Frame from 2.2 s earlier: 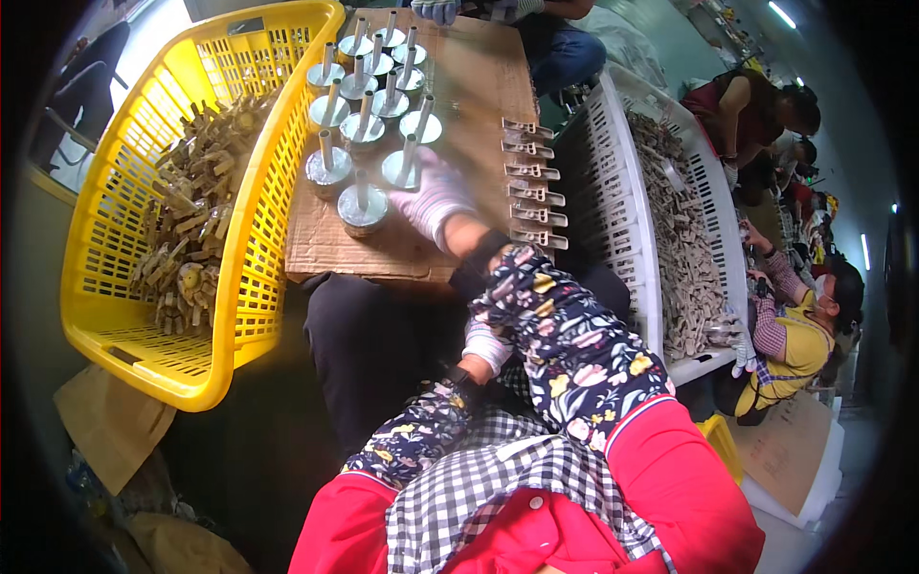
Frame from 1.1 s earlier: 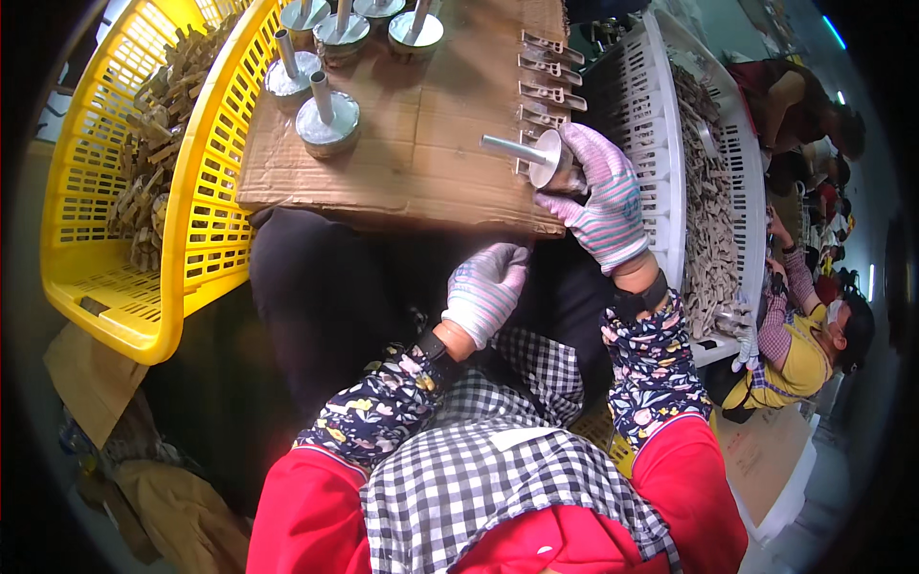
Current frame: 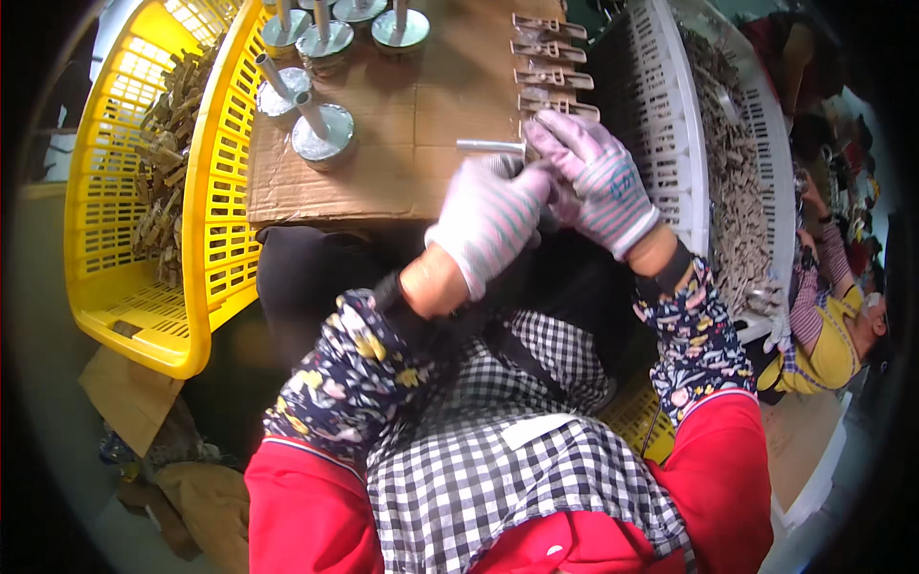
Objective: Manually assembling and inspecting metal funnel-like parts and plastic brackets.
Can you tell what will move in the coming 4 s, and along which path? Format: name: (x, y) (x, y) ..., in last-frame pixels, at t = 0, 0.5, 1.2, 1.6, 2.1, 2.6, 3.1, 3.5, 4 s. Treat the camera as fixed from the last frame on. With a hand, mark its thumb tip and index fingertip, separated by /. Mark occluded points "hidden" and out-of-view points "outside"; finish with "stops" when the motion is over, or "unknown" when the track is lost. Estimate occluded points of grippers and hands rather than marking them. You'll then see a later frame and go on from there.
metal funnel-like part: (537, 152) (534, 164) (550, 164) (554, 164) (537, 152) (564, 117) (564, 89) (567, 105) (582, 93)
beige plastic bracket: (549, 52) (549, 52) (549, 52) (549, 52) (549, 52) (549, 52) (565, 58) (577, 63) (591, 69)
beige plastic bracket: (553, 79) (553, 79) (553, 79) (553, 79) (573, 87) (593, 97) (593, 70) (598, 61) (606, 49)
beige plastic bracket: (557, 108) (557, 108) hidden hidden hidden (593, 153) (574, 155) (577, 155) (633, 152)
left hand: (549, 172)/(552, 198) (524, 214)/(511, 112) (562, 203)/(537, 133) (564, 200)/(530, 149) (521, 196)/(493, 112) (551, 111)/(527, 105) (541, 70)/(516, 94) (536, 95)/(525, 92) (598, 130)/(555, 58)
right hand: (543, 191)/(527, 129) (535, 195)/(528, 149) (574, 155)/(588, 95) (565, 218)/(560, 135) (556, 195)/(548, 112) (585, 153)/(576, 65) (607, 95)/(596, 26) (584, 149)/(569, 51) (607, 28)/(601, 2)

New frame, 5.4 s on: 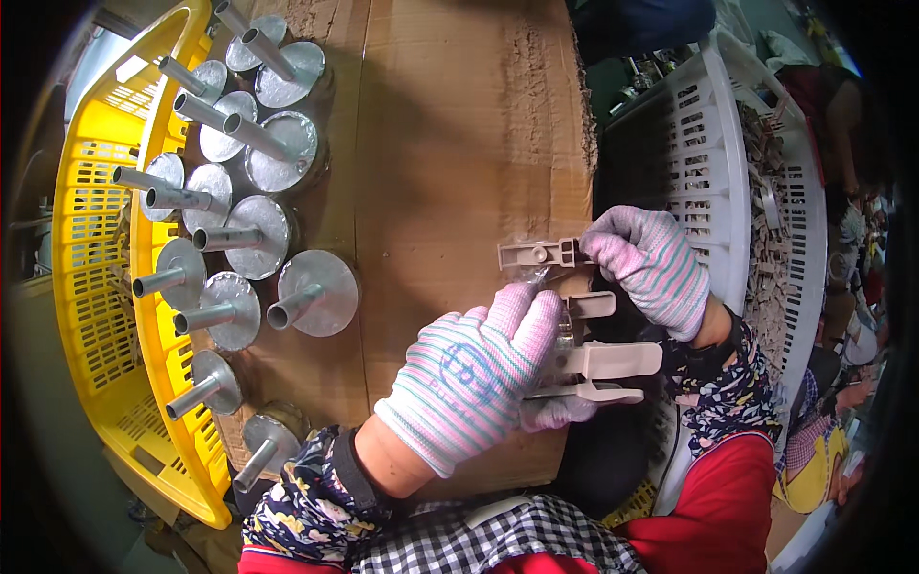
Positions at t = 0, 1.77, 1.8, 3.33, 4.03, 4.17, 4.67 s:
metal funnel-like part: (563, 342) (483, 394) (481, 392) (505, 261) (527, 163) (520, 172) (539, 176)
beige plastic bracket: (543, 254) (457, 356) (452, 355) hidden hidden hidden hidden
left hand: (562, 406)/(552, 290) (381, 446)/(340, 395) (373, 448)/(331, 399) (506, 187)/(487, 198) (530, 101)/(508, 90) (523, 103)/(524, 100) (557, 91)/(540, 115)
right hand: (589, 242)/(587, 250) (513, 425)/(488, 366) (513, 424)/(486, 364) (526, 300)/(537, 208) (778, 332)/(771, 279) (754, 342)/(748, 304) (699, 290)/(691, 274)

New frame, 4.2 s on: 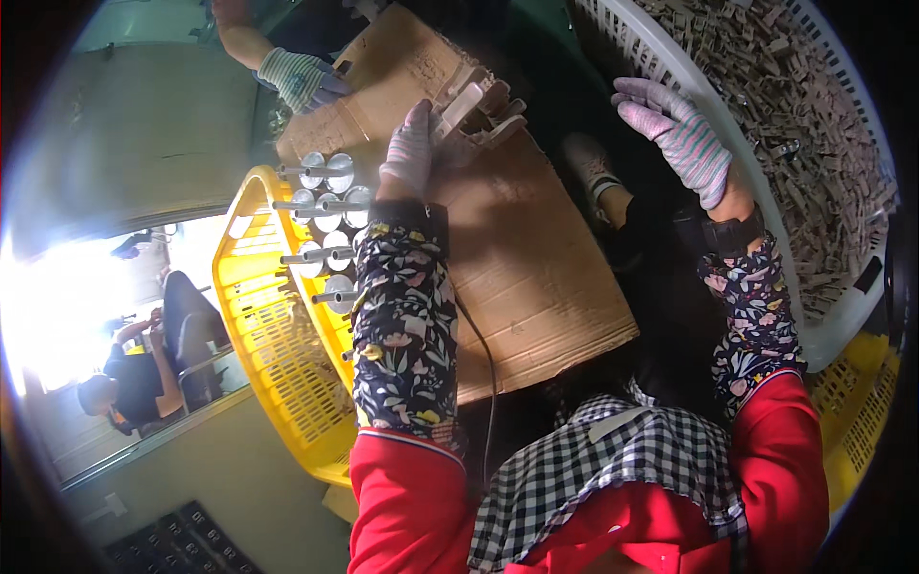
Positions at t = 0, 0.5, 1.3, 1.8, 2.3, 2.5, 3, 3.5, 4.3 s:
metal funnel-like part: (452, 138) (449, 136) (438, 143) (440, 137) (456, 165) (434, 157) (442, 154) (467, 200) (461, 248)
left hand: (419, 115)/(429, 108) (411, 107)/(431, 111) (404, 104)/(427, 110) (410, 101)/(429, 105) (419, 138)/(422, 127) (416, 137)/(418, 123) (406, 120)/(423, 127) (482, 233)/(453, 202) (513, 235)/(469, 180)
right hand: (622, 109)/(614, 88) (508, 124)/(514, 118) (463, 136)/(466, 127) (461, 145)/(464, 133) (478, 138)/(478, 134) (466, 168)/(445, 156) (470, 166)/(467, 151) (495, 211)/(490, 197) (467, 118)/(463, 92)

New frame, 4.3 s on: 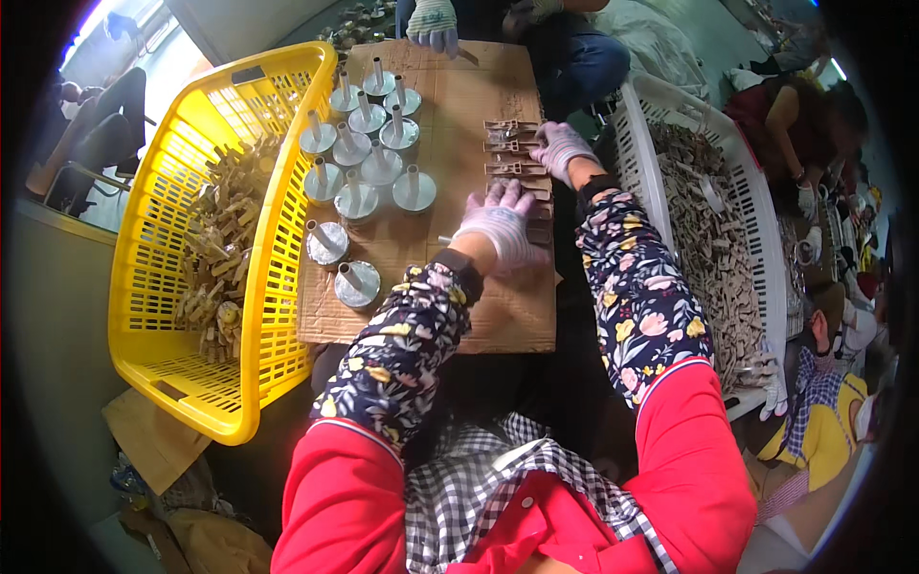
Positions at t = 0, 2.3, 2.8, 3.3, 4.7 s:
metal funnel-like part: (481, 237) (485, 249) (475, 262) (473, 272) hidden
left hand: (541, 251)/(532, 189) (522, 270)/(533, 229) (518, 281)/(529, 250) (513, 291)/(523, 259) (558, 215)/(551, 141)
right hand: (536, 151)/(543, 133) (522, 198)/(538, 166) (533, 218)/(538, 206) (536, 222)/(546, 218) (566, 209)/(571, 188)

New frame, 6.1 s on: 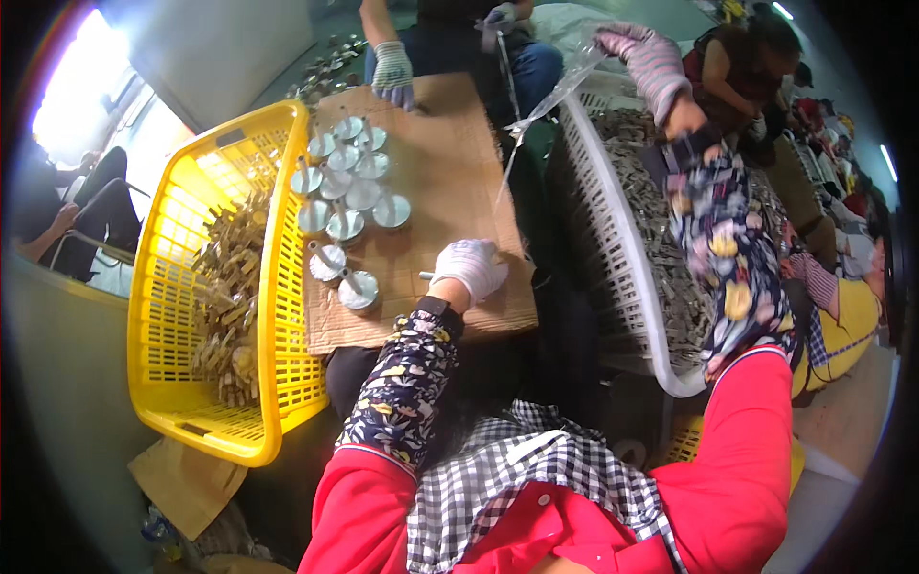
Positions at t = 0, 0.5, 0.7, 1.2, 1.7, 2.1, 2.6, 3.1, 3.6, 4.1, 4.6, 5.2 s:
metal funnel-like part: (467, 276) (460, 267) (474, 234) (472, 237) (467, 235) (487, 269) (476, 282) (447, 324) (471, 299) (484, 286) stops
long clear tape strip: (470, 168) (470, 168) (470, 168) (470, 168) (470, 168) (470, 168) (496, 185) (487, 197) (499, 197) (495, 215) (480, 192) (481, 186)
crumpled clear tape scrap: (553, 98) (738, 157) (667, 394) hidden hidden hidden hidden hidden hidden hidden hidden hidden
left hand: (502, 258)/(493, 251) (476, 259)/(456, 241) (493, 230)/(477, 217) (489, 230)/(478, 221) (488, 221)/(472, 215) (502, 276)/(496, 251) (504, 283)/(515, 258) (481, 307)/(474, 281) (482, 259)/(480, 270) (504, 235)/(501, 258) (501, 249)/(502, 258) (492, 247)/(497, 260)
right hand: (605, 26)/(598, 29) (793, 196)/(775, 179) (711, 384)/(714, 373) (627, 352)/(630, 345) (592, 404)/(617, 393) (616, 404)/(628, 389) (482, 222)/(478, 230) (478, 240)/(475, 246) (498, 236)/(495, 244) (505, 271)/(503, 262) (503, 242)/(492, 250) (494, 244)/(485, 255)

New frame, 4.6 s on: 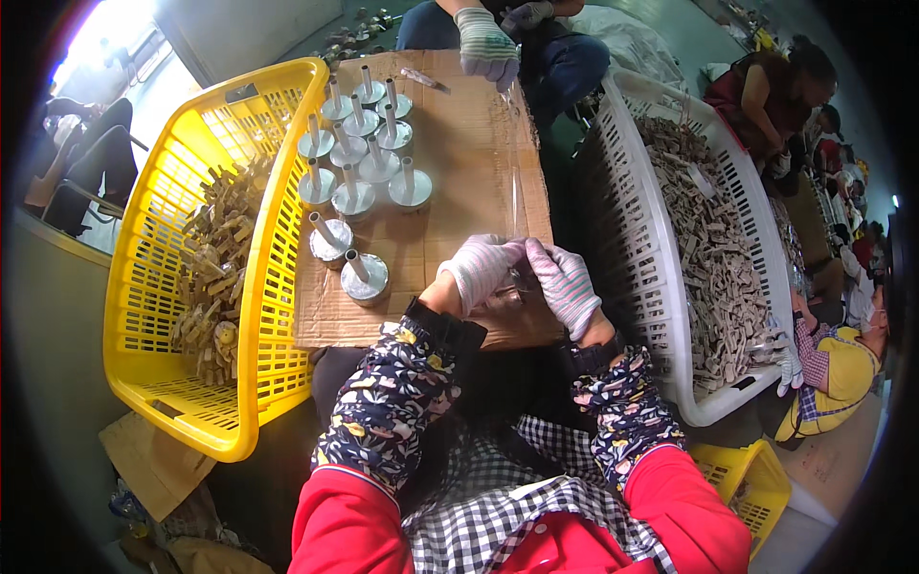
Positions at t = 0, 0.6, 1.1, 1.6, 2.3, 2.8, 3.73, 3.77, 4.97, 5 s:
metal funnel-like part: (504, 291) (501, 296) (510, 300) (504, 328) (520, 350) (496, 346) (500, 350) (497, 351) (498, 363) (499, 372)
long clear tape strip: (515, 179) (515, 172) (527, 203) (520, 200) (537, 224) (526, 231) (518, 233) (513, 235) (506, 247) (506, 245)
left hand: (526, 252)/(526, 263) (514, 248)/(518, 264) (532, 253)/(529, 279) (525, 270)/(527, 296) (540, 295)/(541, 326) (511, 292)/(512, 317) (505, 290)/(517, 322) (505, 292)/(517, 325) (501, 280)/(510, 300) (500, 278)/(508, 297)
right hand: (529, 244)/(514, 252) (517, 245)/(504, 257) (585, 116)/(591, 96) (515, 93)/(537, 82) (532, 136)/(533, 153) (563, 231)/(559, 225) (547, 211)/(546, 213) (546, 214)/(542, 214) (497, 390)/(505, 365) (499, 400)/(505, 376)

